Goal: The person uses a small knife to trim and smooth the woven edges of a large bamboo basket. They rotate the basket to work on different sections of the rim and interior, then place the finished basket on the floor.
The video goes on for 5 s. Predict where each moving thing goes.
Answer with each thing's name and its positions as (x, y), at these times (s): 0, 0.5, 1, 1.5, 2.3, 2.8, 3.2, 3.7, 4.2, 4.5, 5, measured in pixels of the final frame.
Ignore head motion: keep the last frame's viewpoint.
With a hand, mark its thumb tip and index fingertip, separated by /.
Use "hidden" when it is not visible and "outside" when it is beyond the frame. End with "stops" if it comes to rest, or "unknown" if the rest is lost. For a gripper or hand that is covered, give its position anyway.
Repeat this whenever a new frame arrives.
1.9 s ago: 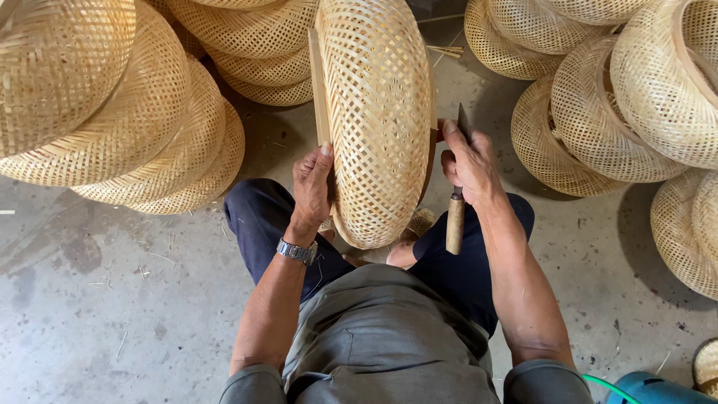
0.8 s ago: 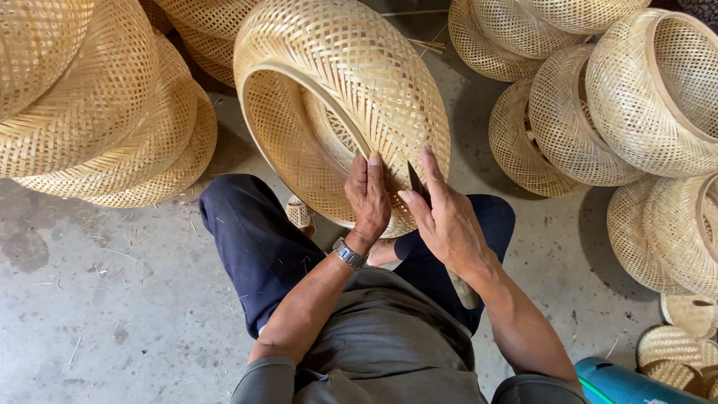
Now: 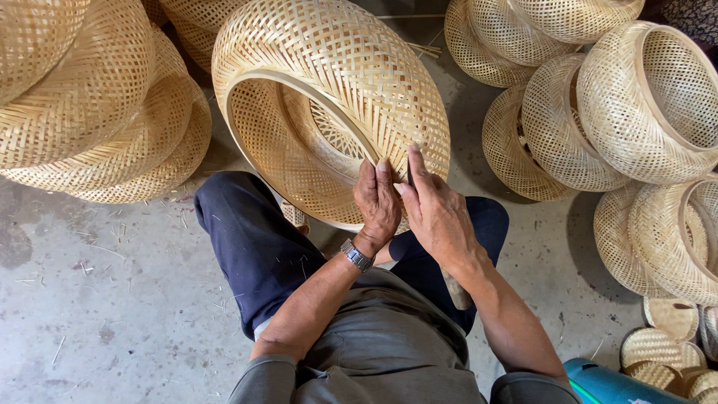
large woven bamboo basket: (332, 112) (337, 125) (347, 141) (355, 143) (357, 144) (340, 149) (338, 150) (340, 150) (344, 149) (352, 152) (382, 136)
small knife with wooden handle: (434, 238) (472, 218) (473, 212) (467, 189) (456, 180) (449, 179) (447, 178) (456, 174) (448, 172) (442, 167) (449, 181)
left hand: (383, 162)/(389, 169) (368, 165)/(378, 166) (364, 173)/(376, 173) (382, 190)/(379, 183) (366, 195)/(370, 190) (365, 198)/(369, 194) (366, 200)/(373, 193) (368, 199)/(377, 192) (368, 203)/(376, 195) (362, 204)/(370, 191) (305, 118)/(347, 135)
right hand: (401, 191)/(417, 143) (475, 161)/(479, 136) (447, 164)/(455, 150) (450, 132)/(441, 141) (436, 125)/(426, 134) (424, 129)/(416, 135) (424, 128)/(415, 137) (432, 118)/(426, 130) (422, 123)/(422, 145) (418, 128)/(411, 136) (430, 140)/(427, 138)

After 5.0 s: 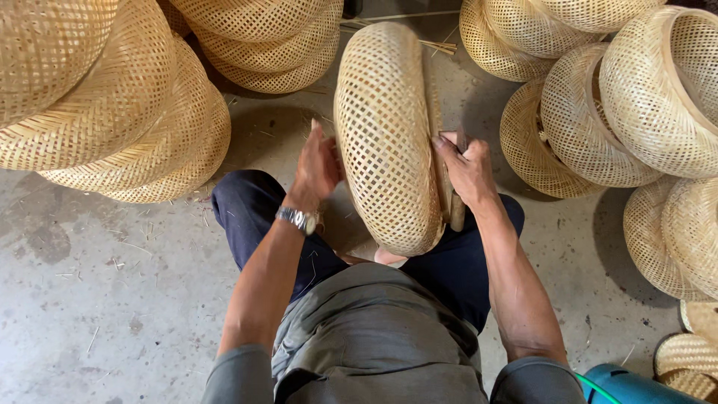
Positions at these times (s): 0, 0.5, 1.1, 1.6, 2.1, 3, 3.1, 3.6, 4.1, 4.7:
large woven bamboo basket: (390, 137) (420, 136) (410, 116) (385, 127) (363, 139) (363, 161) (364, 161) (362, 161) (364, 162) (397, 157)
small knife with wooden handle: (459, 182) (481, 210) (475, 239) (458, 215) (454, 204) (476, 193) (477, 194) (475, 195) (476, 199) (496, 208)
left hand: (314, 121)/(356, 136) (376, 89)/(395, 100) (370, 80)/(388, 92) (341, 106)/(361, 112) (292, 145)/(328, 137) (387, 203)/(404, 195) (386, 201)/(403, 193) (383, 200)/(399, 188) (373, 201)/(386, 184) (300, 174)/(291, 156)
right hand: (439, 141)/(436, 138) (475, 165)/(466, 162) (488, 176)/(467, 170) (451, 168)/(438, 170) (439, 168)/(431, 166) (450, 168)/(445, 170) (450, 168)/(444, 170) (449, 169)/(443, 170) (452, 173)/(446, 173) (480, 179)/(472, 176)

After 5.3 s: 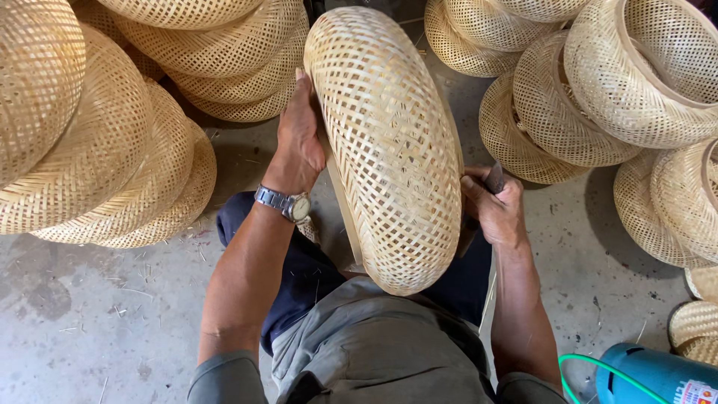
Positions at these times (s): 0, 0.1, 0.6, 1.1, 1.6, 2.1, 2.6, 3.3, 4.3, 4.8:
large woven bamboo basket: (384, 149) (386, 143) (383, 126) (378, 113) (346, 115) (341, 127) (339, 133) (332, 132) (333, 137) (328, 140)
small knife with wooden handle: (480, 204) (475, 214) (458, 230) (445, 241) (475, 223) (444, 266) (484, 222) (491, 220) (484, 207) (474, 210)
left hand: (301, 75)/(330, 68) (305, 69)/(333, 66) (317, 54)/(347, 69) (332, 79)/(347, 116) (326, 100)/(342, 132) (302, 98)/(328, 120) (320, 102)/(343, 124) (324, 113)/(346, 138) (317, 116)/(341, 143) (316, 120)/(338, 145)
right hand: (463, 182)/(458, 175) (462, 185)/(457, 178) (440, 196)/(433, 192) (427, 205)/(419, 199) (490, 167)/(453, 158) (457, 213)/(427, 214) (421, 208)/(424, 155) (411, 193)/(398, 147) (408, 198)/(398, 149) (399, 198)/(385, 159)

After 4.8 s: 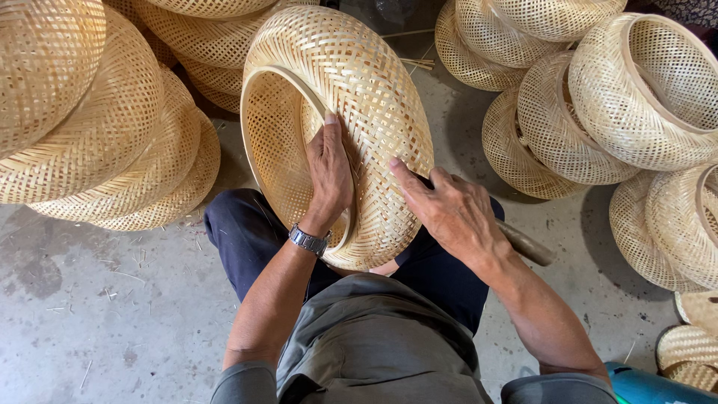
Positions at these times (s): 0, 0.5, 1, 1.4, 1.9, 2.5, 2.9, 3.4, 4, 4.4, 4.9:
large woven bamboo basket: (338, 137) (339, 134) (341, 136) (340, 141) (353, 134) (355, 145) (363, 144) (378, 142) (376, 126) (369, 111) (372, 100)
small knife with wooden handle: (477, 215) (483, 220) (473, 221) (485, 198) (453, 161) (450, 158) (452, 151) (460, 158) (458, 193) (446, 207) (456, 221)
left hand: (328, 116)/(347, 143) (331, 117)/(349, 147) (325, 119)/(345, 150) (326, 129)/(343, 156) (350, 181)/(362, 182) (363, 208)/(372, 204) (344, 212)/(357, 209) (293, 147)/(338, 150) (311, 116)/(336, 117) (304, 126)/(327, 121) (296, 130)/(319, 126)
right hand: (404, 199)/(394, 159) (413, 201)/(409, 149) (410, 203)/(400, 168) (479, 130)/(469, 119) (438, 99)/(443, 127) (432, 111)/(434, 129) (430, 107)/(424, 119) (434, 121)/(427, 124) (439, 163)/(436, 152) (429, 177)/(426, 172) (438, 188)/(437, 189)

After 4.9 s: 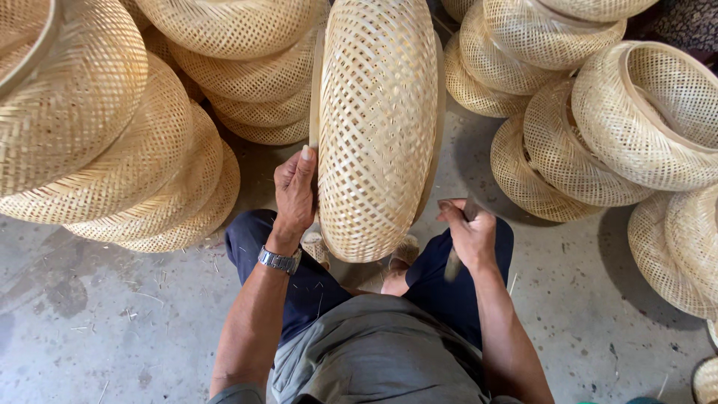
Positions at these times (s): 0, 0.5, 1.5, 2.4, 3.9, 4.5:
large woven bamboo basket: (376, 123) (396, 103) (413, 165) (415, 186) (388, 99) (454, 112)
small knife with wooden handle: (461, 236) (421, 249) (579, 71) outside (513, 212) (590, 232)
left hand: (307, 152)/(328, 148) (269, 159)/(303, 160) (320, 192)/(338, 196) (323, 202)/(342, 205) (253, 172)/(284, 151) (290, 160)/(319, 150)
right hand: (443, 204)/(442, 205) (430, 192)/(421, 209) (443, 102)/(460, 43) outside (538, 151)/(514, 164) (602, 156)/(595, 138)

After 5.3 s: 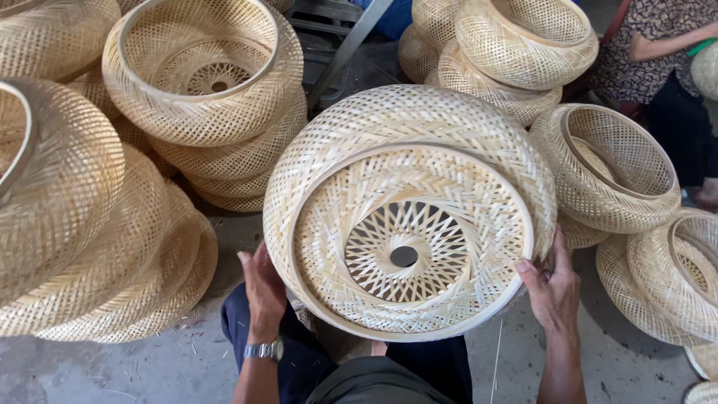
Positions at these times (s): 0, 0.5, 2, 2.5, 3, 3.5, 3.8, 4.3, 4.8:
large woven bamboo basket: (409, 211) (409, 206) (390, 214) (369, 203) (388, 208) (388, 211) stops
small knife with wooden handle: hidden hidden (564, 317) (532, 305) (521, 286) (521, 289) (517, 329) (492, 358) (551, 273)
left hand: (243, 254)/(270, 237) (311, 263)/(269, 218) (302, 269)/(275, 233) (291, 266)/(282, 238) (299, 270)/(298, 251) (305, 276)/(305, 258) (305, 276)/(303, 258) stops
right hand: (521, 262)/(558, 223) (509, 265)/(556, 229) (568, 259)/(582, 235) (520, 265)/(521, 234) (509, 240)/(515, 219) (511, 238)/(507, 225) (536, 275)/(512, 270) (509, 315)/(494, 310) (490, 252)/(494, 215)

